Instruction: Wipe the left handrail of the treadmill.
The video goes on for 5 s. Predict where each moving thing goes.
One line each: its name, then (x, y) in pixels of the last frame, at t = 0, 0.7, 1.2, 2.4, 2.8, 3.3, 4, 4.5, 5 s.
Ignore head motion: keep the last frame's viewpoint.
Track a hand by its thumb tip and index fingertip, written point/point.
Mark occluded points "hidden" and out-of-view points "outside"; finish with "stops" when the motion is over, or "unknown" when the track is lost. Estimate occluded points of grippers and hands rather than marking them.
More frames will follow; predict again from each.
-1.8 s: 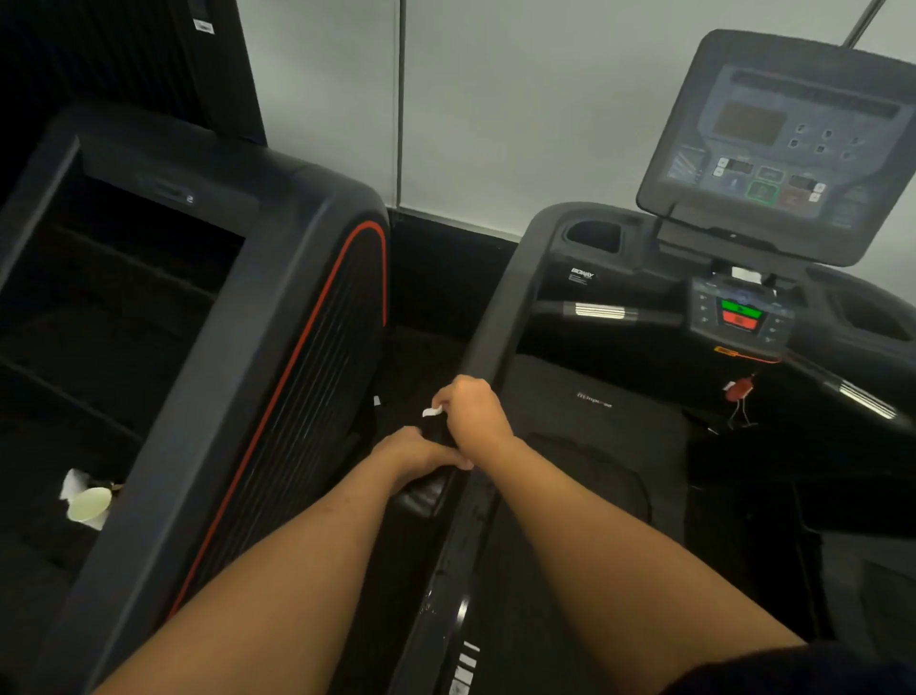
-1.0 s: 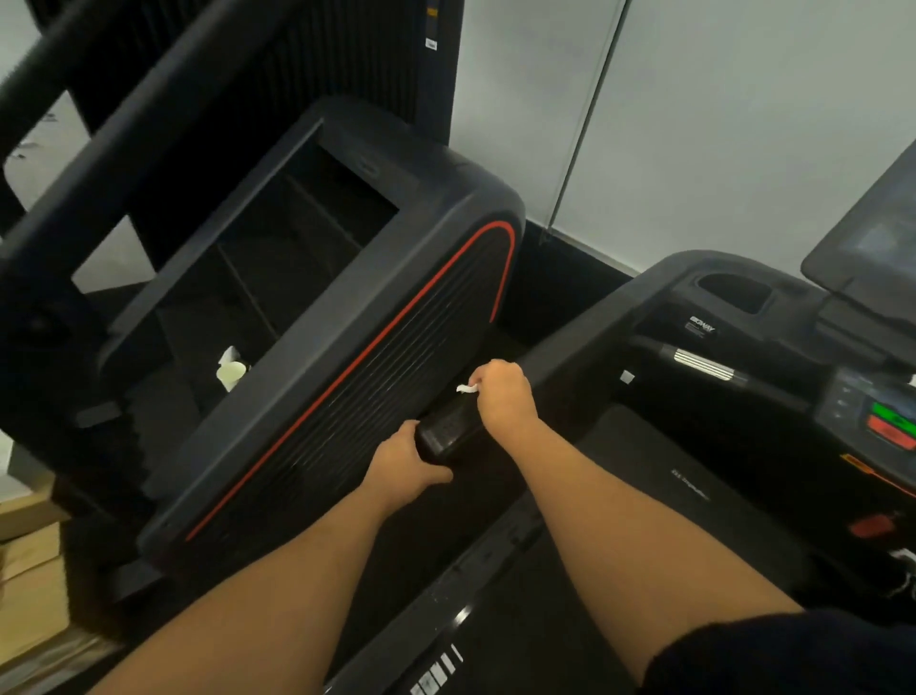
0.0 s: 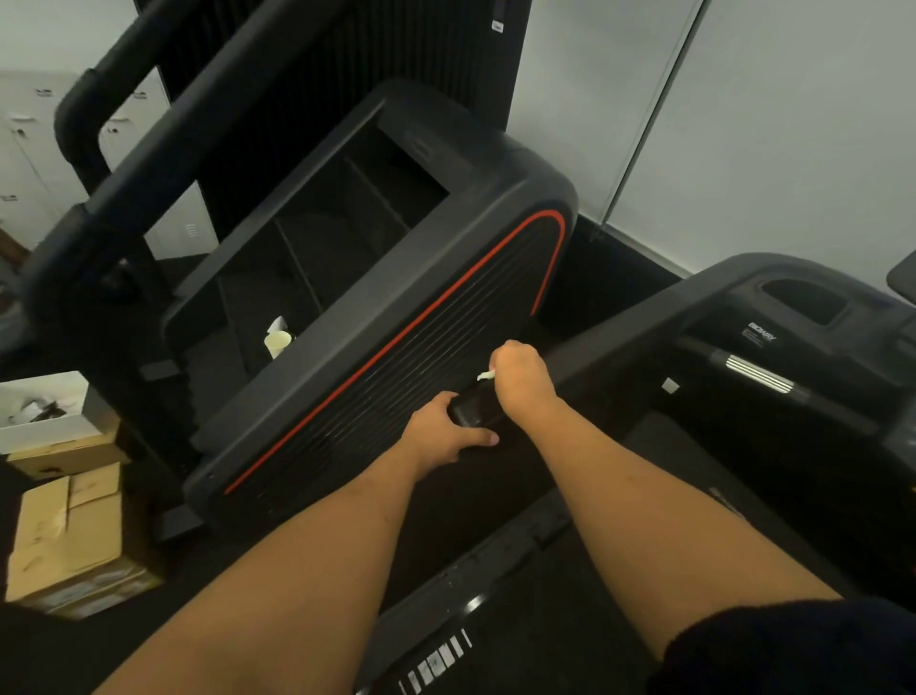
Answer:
white wet wipe: (487, 375) (464, 387) (440, 398) (458, 390) (458, 392) (497, 369) (516, 368) (507, 382) (515, 372)
right hand: (501, 384)/(499, 364) (480, 391)/(479, 374) (454, 405)/(452, 392) (473, 388)/(473, 377) (475, 393)/(473, 381) (515, 368)/(509, 364) (535, 375)/(535, 360) (528, 386)/(520, 369) (534, 385)/(529, 369)

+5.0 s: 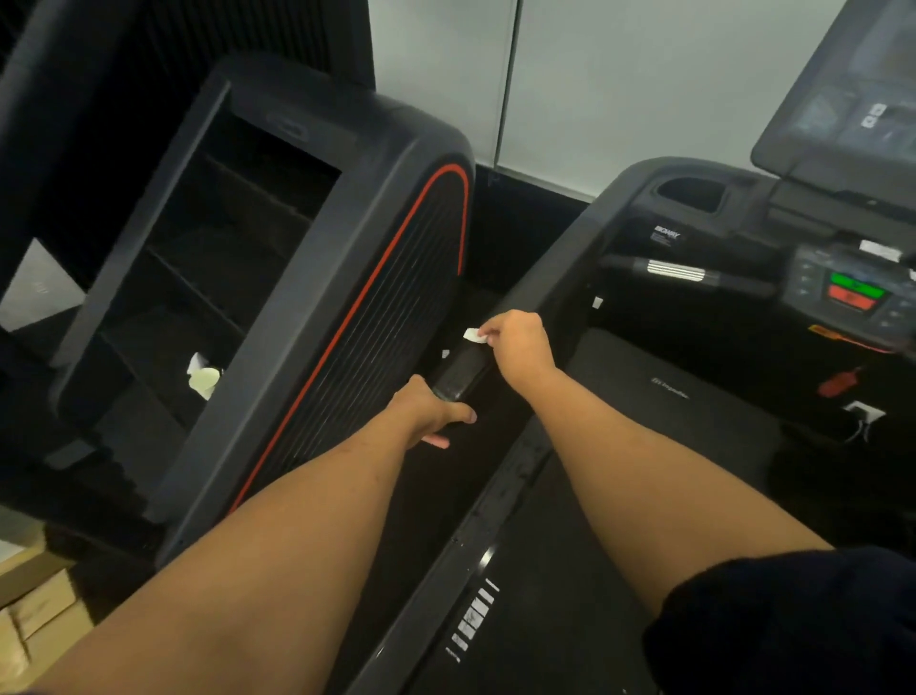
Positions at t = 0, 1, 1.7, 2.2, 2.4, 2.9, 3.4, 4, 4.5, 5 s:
white wet wipe: (475, 335) (497, 375) (517, 331) (490, 336) (485, 345) (457, 361) (469, 377) (466, 380) (466, 386) (450, 404)
left hand: (473, 416)/(435, 380) (478, 417)/(426, 378) (497, 310)/(505, 325) (465, 308)/(474, 324) (475, 303)/(485, 324) (453, 326)/(449, 332) (460, 343)/(464, 360) (475, 366)/(498, 404) (472, 380)/(472, 376) (461, 400)/(457, 392)
right hand: (498, 342)/(488, 329) (505, 368)/(501, 358) (545, 315)/(538, 304) (517, 319)/(509, 314) (512, 314)/(510, 307) (511, 324)/(519, 324) (455, 376)/(469, 359) (449, 369)/(450, 367) (453, 399)/(465, 370) (445, 411)/(459, 393)

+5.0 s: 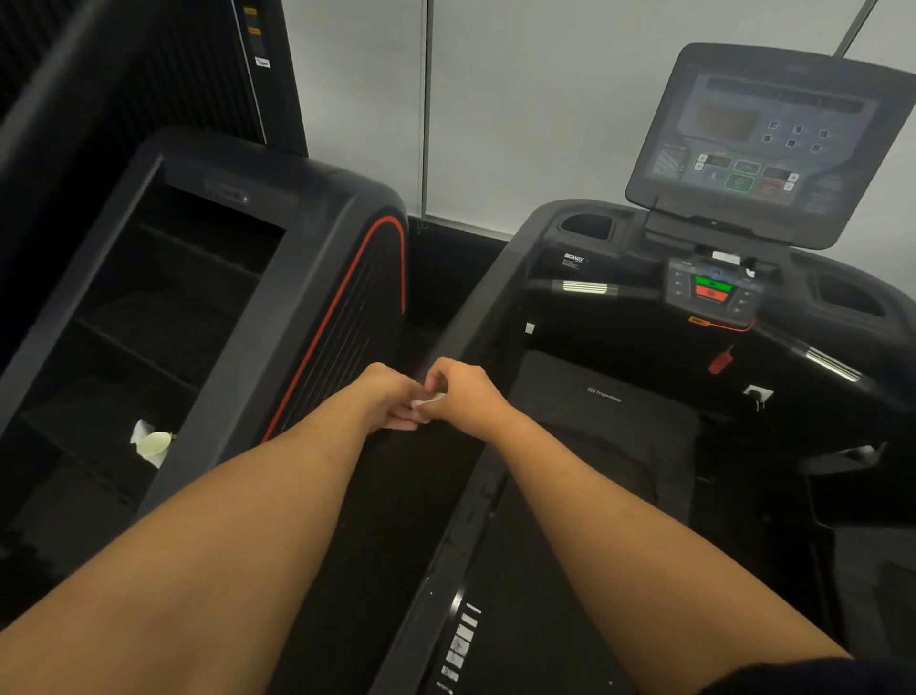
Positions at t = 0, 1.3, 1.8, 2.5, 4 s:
white wet wipe: (422, 403) (432, 365) (430, 366) (436, 368) (407, 400)
left hand: (430, 400)/(425, 396) (434, 421)/(398, 380) (435, 427)/(409, 401) (430, 427)/(403, 398) (397, 408)/(403, 394)
right hand: (419, 409)/(428, 393) (441, 369)/(432, 363) (442, 376)/(432, 360) (454, 377)/(444, 360) (413, 423)/(406, 405)

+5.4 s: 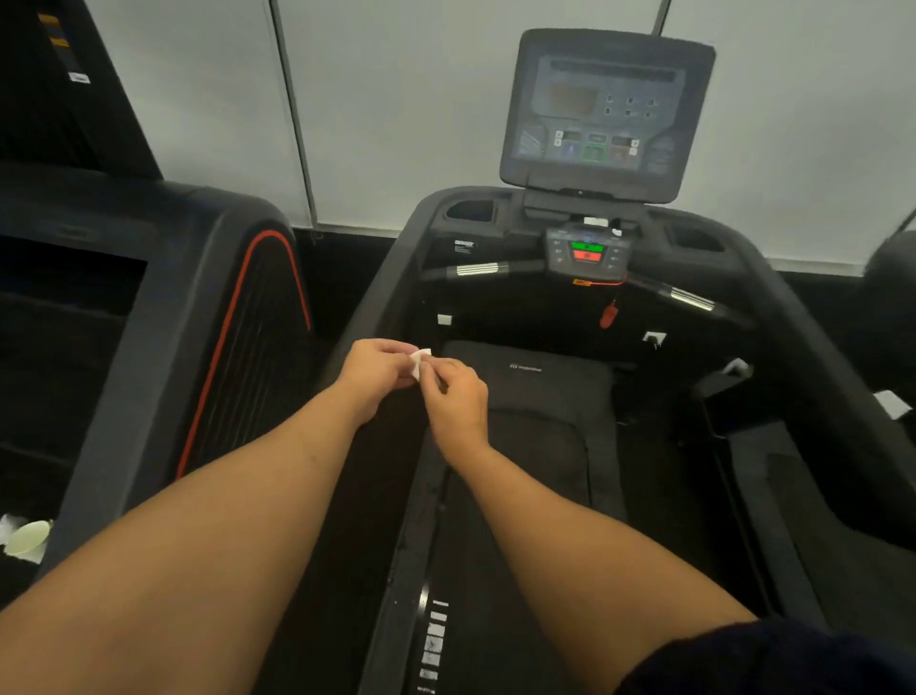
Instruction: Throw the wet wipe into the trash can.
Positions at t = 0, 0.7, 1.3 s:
white wet wipe: (419, 363) (713, 519) outside
left hand: (414, 363)/(419, 356) (669, 477)/(665, 478) outside
right hand: (425, 365)/(420, 354) (727, 530)/(725, 518) outside

